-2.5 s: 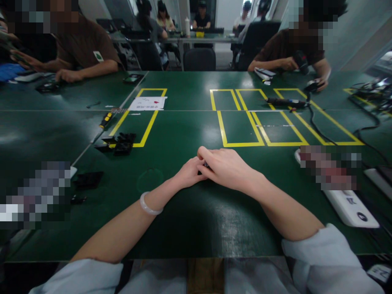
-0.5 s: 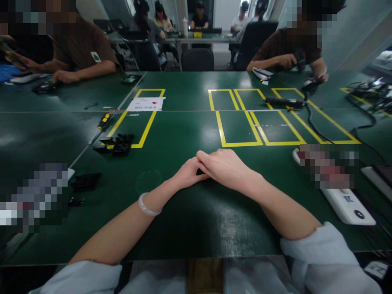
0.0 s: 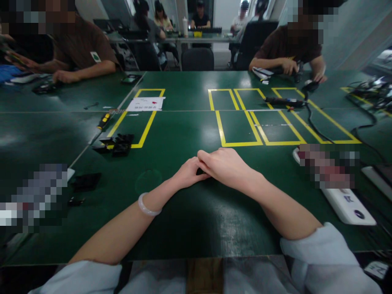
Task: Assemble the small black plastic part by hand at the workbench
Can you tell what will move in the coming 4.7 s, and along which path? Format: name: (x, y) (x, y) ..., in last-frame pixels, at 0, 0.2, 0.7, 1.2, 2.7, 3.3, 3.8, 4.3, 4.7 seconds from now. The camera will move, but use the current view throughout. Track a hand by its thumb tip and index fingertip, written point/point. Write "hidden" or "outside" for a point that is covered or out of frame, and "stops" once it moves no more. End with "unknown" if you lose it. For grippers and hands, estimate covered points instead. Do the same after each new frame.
right hand: (198, 162)/(204, 163) (205, 159)/(203, 159) (206, 160)/(204, 159) (202, 162)/(202, 162) (204, 160)/(202, 162) (205, 158)/(204, 157) (204, 159)/(200, 158) (200, 164)/(200, 162) (202, 161)/(200, 160)

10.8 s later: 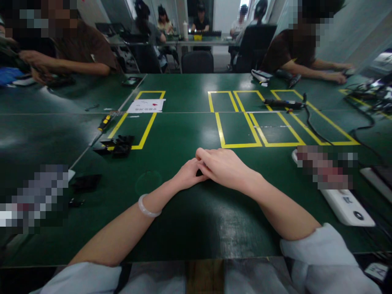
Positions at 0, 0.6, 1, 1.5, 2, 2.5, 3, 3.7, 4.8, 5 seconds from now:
left hand: (212, 175)/(212, 165) (211, 175)/(213, 165) (212, 177)/(209, 170) (212, 176)/(212, 165) (211, 175)/(212, 165) (211, 175)/(212, 165) (211, 176)/(211, 165) (212, 176)/(207, 174) (210, 175)/(211, 167) (210, 175)/(211, 168)

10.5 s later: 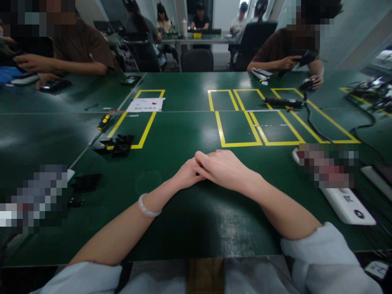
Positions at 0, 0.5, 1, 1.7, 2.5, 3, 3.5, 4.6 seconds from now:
right hand: (196, 166)/(200, 164) (197, 163)/(202, 163) (197, 163)/(202, 164) (200, 164)/(199, 162) (202, 162)/(203, 163) (203, 159)/(204, 159) (205, 160)/(204, 160) (201, 160)/(204, 159)

